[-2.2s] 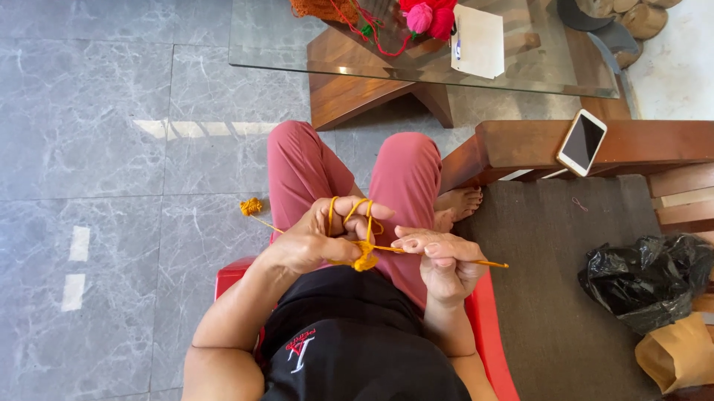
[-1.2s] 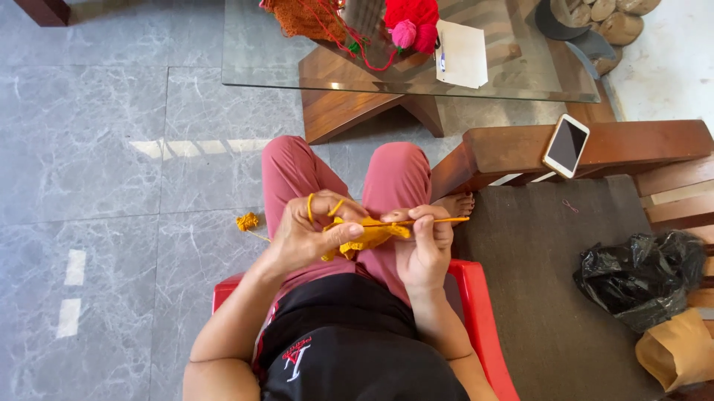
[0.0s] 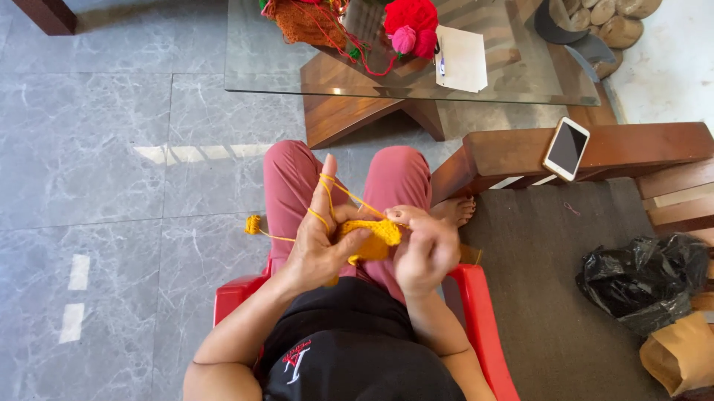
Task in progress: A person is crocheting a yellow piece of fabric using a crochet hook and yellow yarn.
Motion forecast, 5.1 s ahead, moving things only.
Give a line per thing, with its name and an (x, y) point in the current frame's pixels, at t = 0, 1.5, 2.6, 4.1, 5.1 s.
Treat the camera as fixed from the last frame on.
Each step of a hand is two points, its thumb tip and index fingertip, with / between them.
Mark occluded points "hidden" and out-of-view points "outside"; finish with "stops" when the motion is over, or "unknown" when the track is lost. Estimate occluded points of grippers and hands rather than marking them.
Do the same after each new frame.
yellow crochet piece: (369, 238) (364, 248) (355, 246) (367, 243) (359, 244)
gold crochet hook: (430, 242) (424, 230) (383, 251) (409, 243) (429, 261)
left hand: (368, 232)/(326, 161) (373, 256)/(360, 181) (375, 246)/(351, 178) (366, 281)/(356, 184) (369, 245)/(357, 191)
right hand: (426, 226)/(414, 227) (441, 227)/(422, 225) (369, 255)/(373, 248) (423, 241)/(409, 240) (426, 262)/(407, 248)

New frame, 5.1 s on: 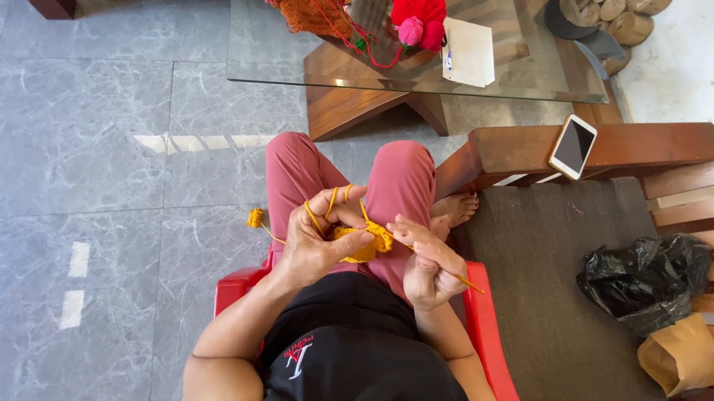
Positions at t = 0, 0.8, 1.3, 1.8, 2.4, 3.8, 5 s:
yellow crochet piece: (364, 242) (377, 248) (374, 239) (373, 239) (368, 241) (368, 246) (363, 253)
gold crochet hook: (435, 262) (410, 243) (428, 232) (417, 233) (405, 240) (438, 263) (436, 276)
left hand: (374, 243)/(363, 187) (384, 251)/(373, 214) (356, 207)/(343, 162) (367, 286)/(346, 168) (380, 240)/(335, 163) (367, 241)/(355, 176) (364, 247)/(359, 178)
right hand: (432, 262)/(413, 247) (420, 246)/(404, 239) (447, 228)/(431, 228) (437, 230)/(422, 229) (406, 243)/(397, 234) (442, 268)/(422, 255) (447, 287)/(426, 272)

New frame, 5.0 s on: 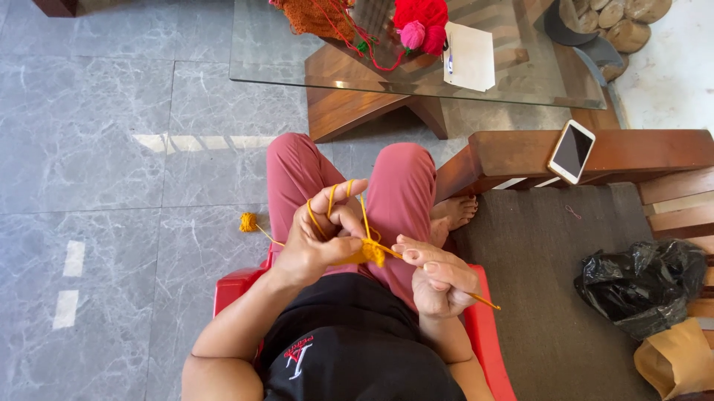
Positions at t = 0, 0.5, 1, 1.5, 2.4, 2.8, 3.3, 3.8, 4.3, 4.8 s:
yellow crochet piece: (365, 253) (352, 265) (351, 265) (376, 243) (381, 235) (369, 244) (373, 237) (356, 235) (340, 239) (335, 256)
gold crochet hook: (437, 276) (434, 270) (432, 270) (403, 241) (408, 219) (409, 216) (397, 203) (379, 205) (361, 197) (355, 207)
left hand: (366, 247)/(362, 178) (364, 264)/(379, 200) (357, 259)/(378, 203) (393, 253)/(382, 189) (389, 240)/(354, 160) (381, 226)/(381, 215) (374, 210)/(375, 212) (352, 213)/(351, 210) (322, 210)/(319, 215) (315, 222)/(311, 227)
right hand: (448, 288)/(427, 272) (439, 280)/(425, 269) (434, 279)/(421, 267) (408, 240)/(398, 237) (416, 212)/(409, 215) (387, 208)/(385, 205) (400, 217)/(393, 212) (378, 238)/(381, 221) (414, 314)/(410, 289) (432, 326)/(436, 330)

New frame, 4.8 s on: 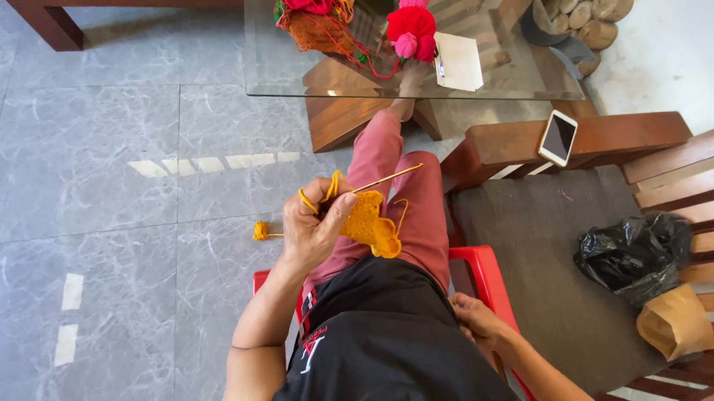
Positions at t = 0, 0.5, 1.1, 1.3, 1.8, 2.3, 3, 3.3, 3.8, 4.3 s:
yellow crochet piece: (368, 223) (370, 222) (373, 216) (379, 218) (401, 239) (409, 230) (436, 216) (463, 221) (468, 220) (458, 219)
gold crochet hook: (382, 180) (384, 181) (392, 180) (397, 180) (437, 219) (446, 216) (472, 214) (499, 203) (508, 202) (514, 199)
left hand: (351, 195)/(346, 201) (355, 192)/(354, 194) (361, 194)/(361, 192) (365, 194)/(364, 194) (411, 221)/(409, 221) (414, 229)/(388, 165) (459, 228)/(424, 153) (470, 219)/(446, 157) (475, 220)/(465, 173) (462, 217)/(458, 175)
right hand: (445, 305)/(449, 309) (421, 291)/(417, 275) (426, 283)/(422, 279) (423, 281)/(423, 280) (436, 242)/(436, 202) (436, 215)/(428, 211) (467, 213)/(460, 215) (498, 202)/(494, 203) (512, 202)/(507, 201) (508, 200)/(501, 201)

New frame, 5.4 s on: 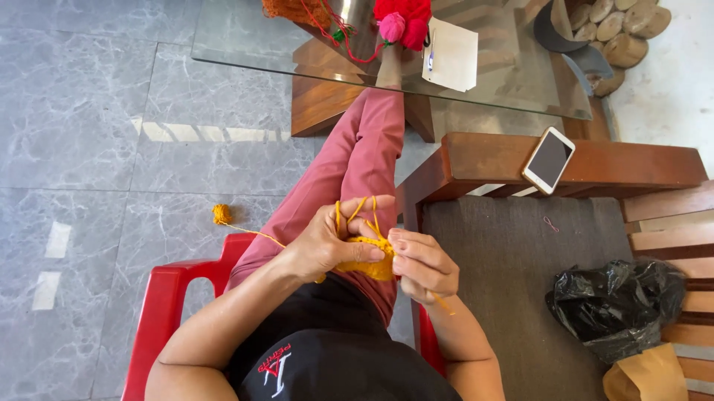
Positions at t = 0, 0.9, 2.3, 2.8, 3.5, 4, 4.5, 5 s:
yellow crochet piece: (370, 258) (383, 250) (377, 256) (385, 256) (382, 253) (370, 256) (377, 258) (382, 257)
gold crochet hook: (411, 271) (433, 244) (448, 256) (425, 252) (427, 253) (441, 261) (424, 266) (424, 265)
left hand: (385, 261)/(390, 199) (381, 249)/(380, 203) (383, 254)/(375, 174) (395, 254)/(387, 185) (391, 249)/(382, 180) (379, 254)/(388, 196) (387, 246)/(381, 184) (389, 245)/(380, 184)
right hand: (390, 268)/(395, 266) (429, 243)/(425, 239) (432, 253)/(429, 252) (417, 251)/(414, 249) (415, 256)/(410, 249) (430, 262)/(423, 257) (407, 264)/(406, 260) (418, 272)/(414, 264)

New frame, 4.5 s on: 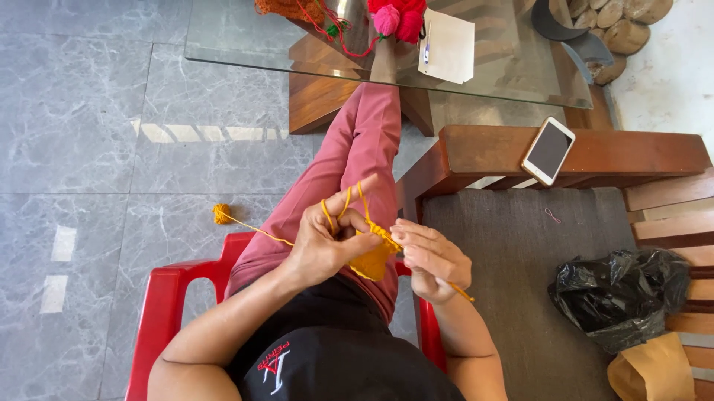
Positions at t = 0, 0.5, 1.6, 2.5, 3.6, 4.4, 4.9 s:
yellow crochet piece: (373, 254) (377, 253) (350, 264) (375, 243) (373, 255) stops
gold crochet hook: (421, 261) (420, 260) (433, 263) (431, 221) (450, 233) (421, 277) (451, 232)
left hand: (382, 242)/(375, 179) (384, 241)/(374, 180) (354, 251)/(373, 224) (348, 216)/(341, 234) (385, 249)/(386, 192) (378, 230)/(388, 211) (376, 241)/(379, 194)
right hand: (403, 260)/(402, 255) (415, 268)/(411, 259) (426, 265)/(421, 264) (436, 216)/(428, 217) (447, 234)/(439, 233) (405, 268)/(402, 260) (446, 232)/(437, 231)

